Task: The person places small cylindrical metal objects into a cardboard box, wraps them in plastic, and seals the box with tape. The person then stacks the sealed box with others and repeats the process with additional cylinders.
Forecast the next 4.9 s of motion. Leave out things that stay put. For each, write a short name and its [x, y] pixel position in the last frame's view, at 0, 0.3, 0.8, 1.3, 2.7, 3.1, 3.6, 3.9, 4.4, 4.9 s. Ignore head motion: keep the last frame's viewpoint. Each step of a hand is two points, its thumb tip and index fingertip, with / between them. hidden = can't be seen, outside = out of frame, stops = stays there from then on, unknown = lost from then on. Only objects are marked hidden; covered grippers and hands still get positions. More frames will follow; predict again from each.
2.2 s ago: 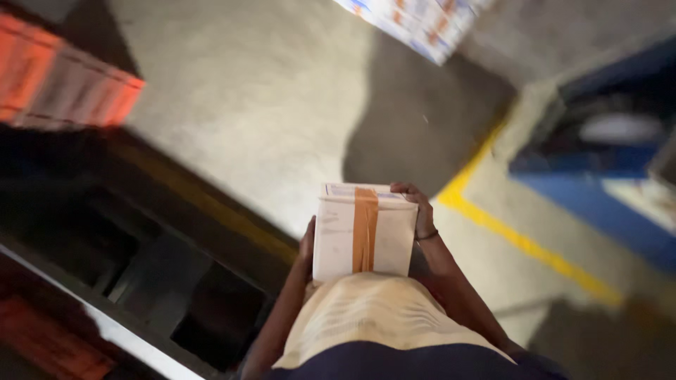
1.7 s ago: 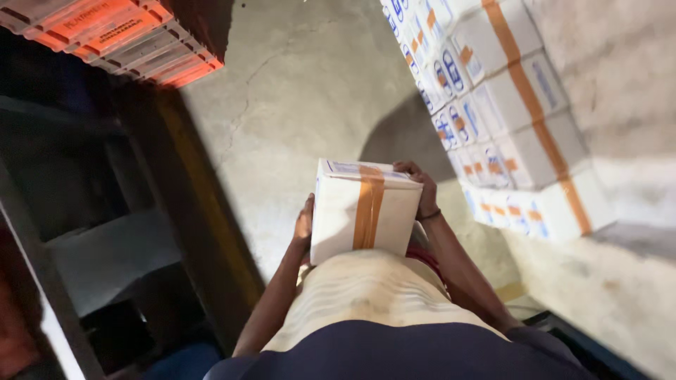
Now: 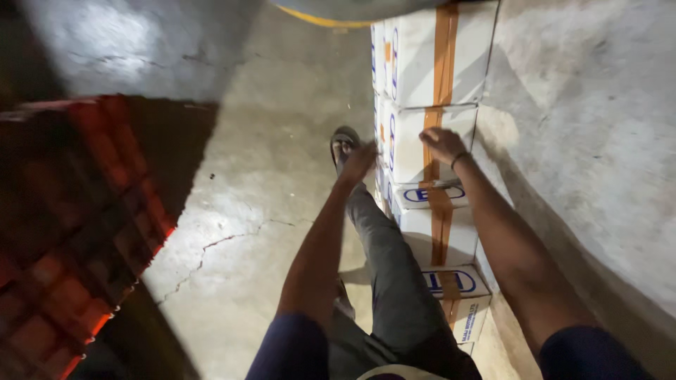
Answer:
left hand: [389, 155]/[392, 137] [279, 316]/[275, 307] outside outside outside outside outside outside outside outside
right hand: [403, 137]/[418, 126] [377, 244]/[379, 234] [291, 377]/[299, 369] outside outside outside outside outside outside outside

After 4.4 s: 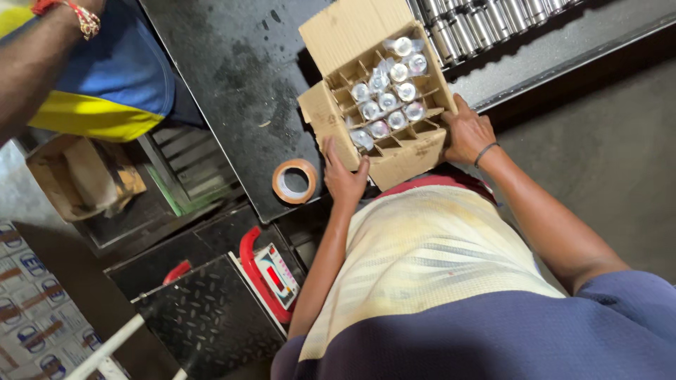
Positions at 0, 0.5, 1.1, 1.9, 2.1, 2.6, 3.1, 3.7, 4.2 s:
open cardboard box with dividers: [384, 102] [388, 99] [385, 85] [391, 89] stops
bundle of clear plastic bags: [90, 174] [90, 174] [90, 174] [90, 174] [86, 173] [89, 161] [91, 160] [362, 206] [430, 188]
left hand: [366, 158]/[331, 135] [376, 151]/[357, 140] [353, 159]/[344, 153] [92, 164]/[81, 159] [90, 159]/[84, 157] [96, 160]/[93, 162] [81, 157]/[82, 162] [325, 209]/[351, 185] [380, 212]/[392, 162]
right hand: [439, 155]/[443, 111] [433, 117]/[419, 99] [438, 82]/[429, 70] [406, 113]/[411, 96] unknown

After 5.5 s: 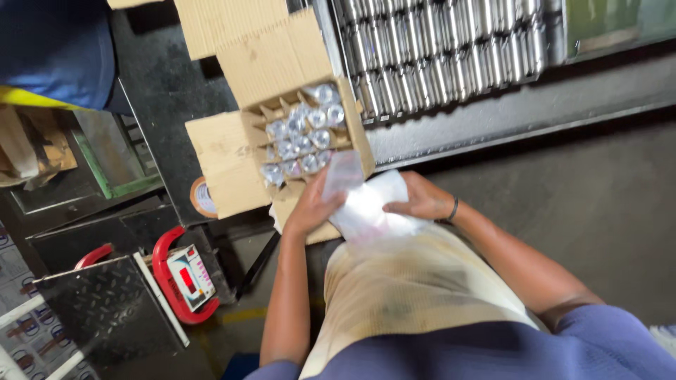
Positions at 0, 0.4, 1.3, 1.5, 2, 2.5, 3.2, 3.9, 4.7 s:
bundle of clear plastic bags: [370, 206] [389, 191] [387, 206] [378, 223] [387, 215] [382, 215] [365, 194] [311, 151] [301, 198]
left hand: [345, 198]/[341, 161] [339, 164]/[340, 158] [362, 212]/[354, 192] [369, 220]/[362, 202] [356, 232]/[349, 199] [345, 231]/[343, 201] [330, 197]/[336, 178] [300, 125]/[307, 117] [316, 249]/[278, 214]
right hand: [385, 211]/[376, 194] [405, 192]/[403, 179] [414, 191]/[388, 167] [422, 140]/[361, 156] [421, 181]/[396, 177] [407, 214]/[387, 190] [388, 195]/[376, 179] [344, 171]/[330, 146] [316, 193]/[323, 172]

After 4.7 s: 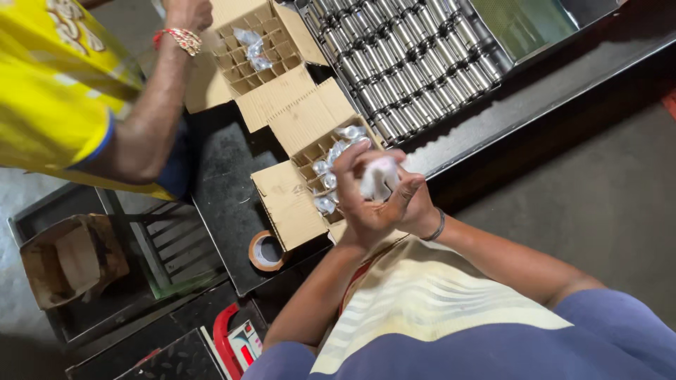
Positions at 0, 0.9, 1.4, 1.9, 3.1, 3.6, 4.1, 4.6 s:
bundle of clear plastic bags: [378, 177] [380, 184] [405, 148] [367, 170] [340, 235] [381, 182] [357, 182] [389, 189]
steel cylinder: hidden hidden hidden [437, 68] [346, 208] stops
left hand: [415, 178]/[380, 155] [377, 166]/[377, 160] [420, 151]/[410, 146] [378, 167]/[369, 165] [340, 219]/[334, 207] [392, 174]/[386, 172] [371, 171]/[361, 175] [393, 183]/[388, 176]
right hand: [376, 202]/[376, 182] [390, 177]/[395, 169] [435, 159]/[426, 140] [425, 73]/[439, 69] [358, 213]/[357, 197] [400, 179]/[388, 154] [456, 63]/[457, 65] [401, 177]/[387, 167]

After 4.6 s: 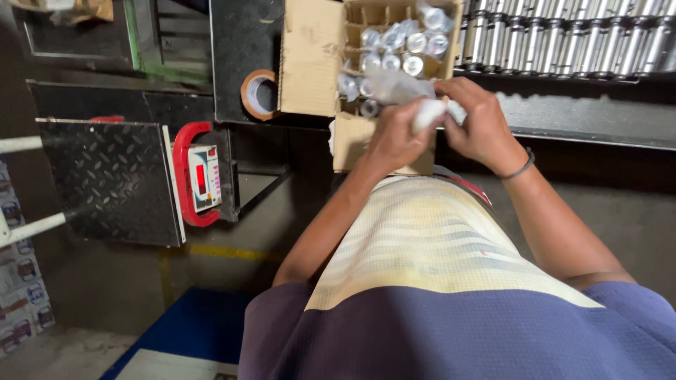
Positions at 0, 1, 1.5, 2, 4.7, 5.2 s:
bundle of clear plastic bags: [425, 116] [388, 110] [461, 101] [413, 85] [369, 109] [332, 141]
steel cylinder: [452, 109] [395, 110] [371, 111] hidden hidden hidden
left hand: [433, 114]/[434, 102] [407, 88]/[416, 85] [461, 106]/[452, 96] [434, 85]/[422, 88] [392, 103]/[379, 108] [358, 134]/[343, 143]
right hand: [446, 112]/[441, 91] [426, 102]/[433, 103] [481, 115]/[492, 94] unknown

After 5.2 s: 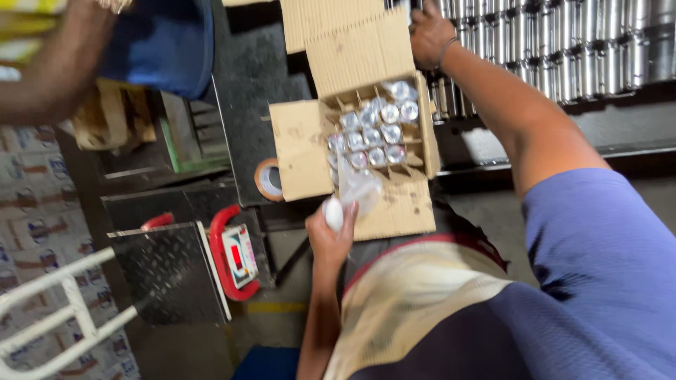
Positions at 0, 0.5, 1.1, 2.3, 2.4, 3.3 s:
bundle of clear plastic bags: [333, 213] [329, 223] [351, 174] [335, 187] [356, 190] [365, 164]
steel cylinder: hidden [404, 11] [456, 106] hidden hidden hidden
left hand: [355, 203]/[344, 212] [349, 211]/[341, 220] [367, 166]/[365, 173] [327, 173]/[335, 163] [342, 166]/[348, 156] [384, 155]/[376, 162]
right hand: [413, 61]/[400, 35] [388, 43]/[389, 36] [459, 109]/[465, 103] [345, 164]/[344, 156] [370, 153]/[369, 153] unknown

